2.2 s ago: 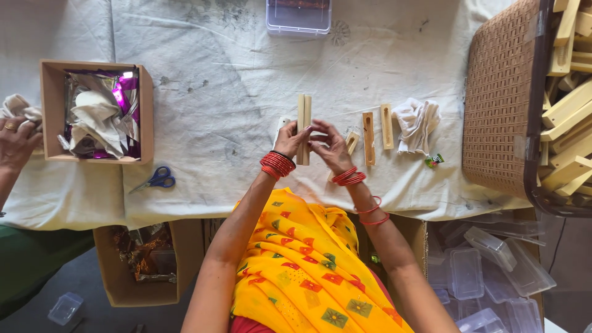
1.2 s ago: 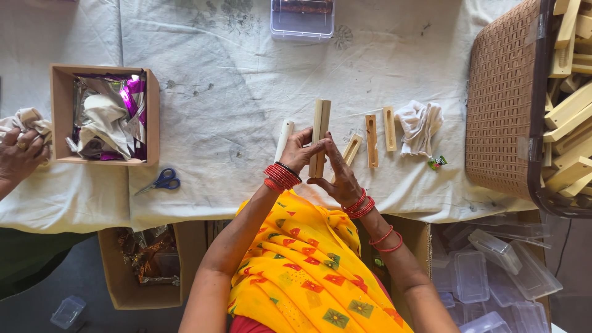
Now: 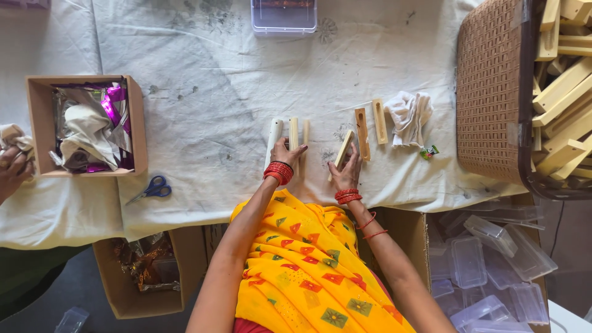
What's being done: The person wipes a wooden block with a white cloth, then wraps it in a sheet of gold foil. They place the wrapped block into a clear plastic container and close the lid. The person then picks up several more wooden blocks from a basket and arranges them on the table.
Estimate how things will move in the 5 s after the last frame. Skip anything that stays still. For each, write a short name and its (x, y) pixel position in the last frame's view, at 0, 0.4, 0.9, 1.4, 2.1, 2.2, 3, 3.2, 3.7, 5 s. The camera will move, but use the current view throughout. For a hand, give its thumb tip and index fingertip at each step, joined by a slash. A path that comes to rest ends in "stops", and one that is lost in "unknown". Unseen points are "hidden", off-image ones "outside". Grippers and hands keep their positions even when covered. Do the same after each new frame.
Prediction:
slotted pale wooden block: (306, 142) (304, 142) (313, 147) (322, 141) (323, 137) (324, 137) (311, 135) (306, 134) (310, 133) (319, 136)
slotted pale wooden block: (342, 154) (335, 151) (330, 149) (327, 143) (329, 139) (330, 139) (312, 130) (305, 130) (310, 130) (322, 131)
orange-brown wooden block with white back: (363, 135) (363, 135) (363, 135) (363, 135) (363, 135) (363, 135) (363, 135) (369, 135) (351, 141) (328, 135)
left hand: (306, 147)/(292, 142) (305, 147)/(291, 125) (311, 155)/(306, 146) (318, 151)/(319, 136) (323, 156)/(319, 130) (322, 157)/(319, 131) (308, 148)/(306, 129) (303, 146)/(305, 136) (308, 146)/(308, 135) (319, 157)/(316, 139)
right hand: (329, 162)/(354, 142) (337, 157)/(341, 138) (327, 151)/(329, 138) (325, 147)/(328, 134) (326, 144)/(331, 130) (326, 145)/(331, 131) (359, 132)/(364, 123) (372, 140)/(382, 132) (348, 144)/(352, 139) (323, 150)/(325, 140)

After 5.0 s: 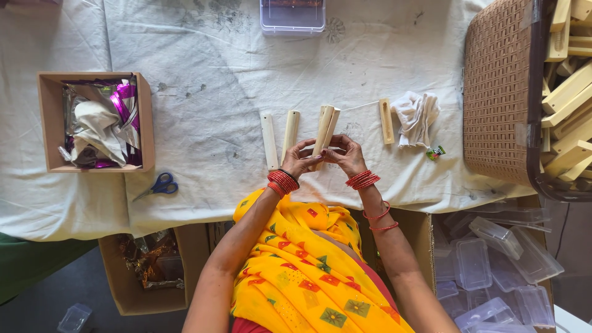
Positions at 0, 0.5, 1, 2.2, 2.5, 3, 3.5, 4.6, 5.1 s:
slotted pale wooden block: (323, 131) (323, 135) (324, 136) (333, 138) (355, 147) stops
orange-brown wooden block with white back: (329, 135) (328, 139) (328, 138) (337, 137) (355, 144) (354, 144) (340, 140) (314, 148) (311, 149)
white wooden block: (269, 142) (269, 142) (269, 142) (269, 142) (269, 142) (270, 141) (289, 139) (310, 146) (308, 149)
left hand: (320, 157)/(318, 140) (318, 157)/(319, 139) (316, 154)/(319, 145) (315, 161)/(314, 140) (283, 146)/(283, 135) (278, 152)/(260, 130) (291, 152)/(290, 138) (308, 162)/(308, 137) (307, 155)/(311, 147)
right hand: (324, 150)/(326, 141) (324, 150)/(323, 141) (323, 148)/(322, 141) (328, 146)/(334, 135) (348, 148)/(359, 145) (348, 148)/(361, 147) (335, 146)/(343, 139) (312, 156)/(316, 147) (312, 147)/(315, 147)

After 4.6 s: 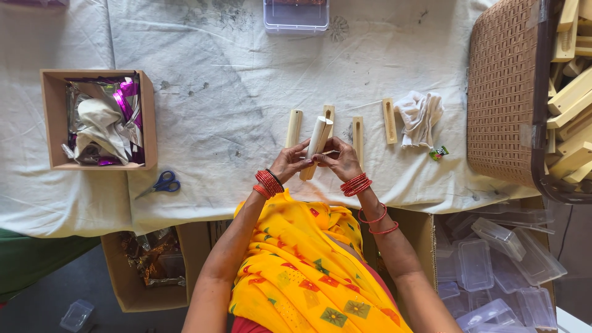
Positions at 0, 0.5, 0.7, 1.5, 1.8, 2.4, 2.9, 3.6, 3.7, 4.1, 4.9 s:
pale wooden block: (293, 136) (293, 136) (293, 136) (294, 137) (304, 141) (313, 144) (314, 144) (295, 138) stops
slotted pale wooden block: (328, 130) (328, 130) (328, 130) (328, 130) (328, 130) (328, 130) (328, 130) (328, 130) (328, 130) (319, 139) (310, 143)
orange-brown wooden block with white back: (317, 148) (314, 149) (313, 149) (318, 148) (317, 146) (318, 145) (318, 145) (327, 132) (327, 132) (319, 137) (315, 144)
white wooden block: (313, 146) (311, 149) (311, 148) (269, 139) stops
left hand: (311, 162)/(311, 137) (309, 155)/(314, 146) (308, 153)/(314, 147) (300, 150)/(292, 124) (307, 153)/(298, 135) (314, 158)/(313, 136) (314, 158)/(313, 136) (301, 154)/(296, 140) (302, 155)/(298, 142) (309, 149)/(307, 139) (307, 145)/(311, 134)
right hand: (315, 156)/(319, 147) (315, 147)/(318, 147) (313, 146)/(316, 147) (314, 149)/(319, 146) (314, 149)/(317, 145) (317, 148)/(318, 142) (316, 146)/(319, 139) (319, 134)/(335, 130) (318, 134)/(334, 129) (315, 140)/(328, 133) (312, 150)/(316, 138)

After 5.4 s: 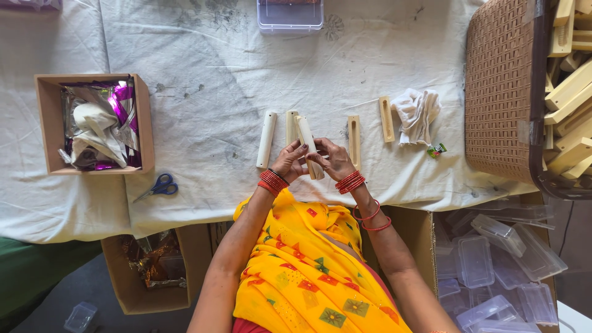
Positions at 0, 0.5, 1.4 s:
slotted pale wooden block: (310, 148) (307, 147) (327, 135)
orange-brown wooden block with white back: (310, 146) (308, 145) (338, 138)
left hand: (305, 146)/(310, 138) (302, 144)/(308, 138) (279, 151)/(270, 128)
right hand: (309, 155)/(311, 142) (320, 160)/(322, 138) (349, 146)/(352, 132)

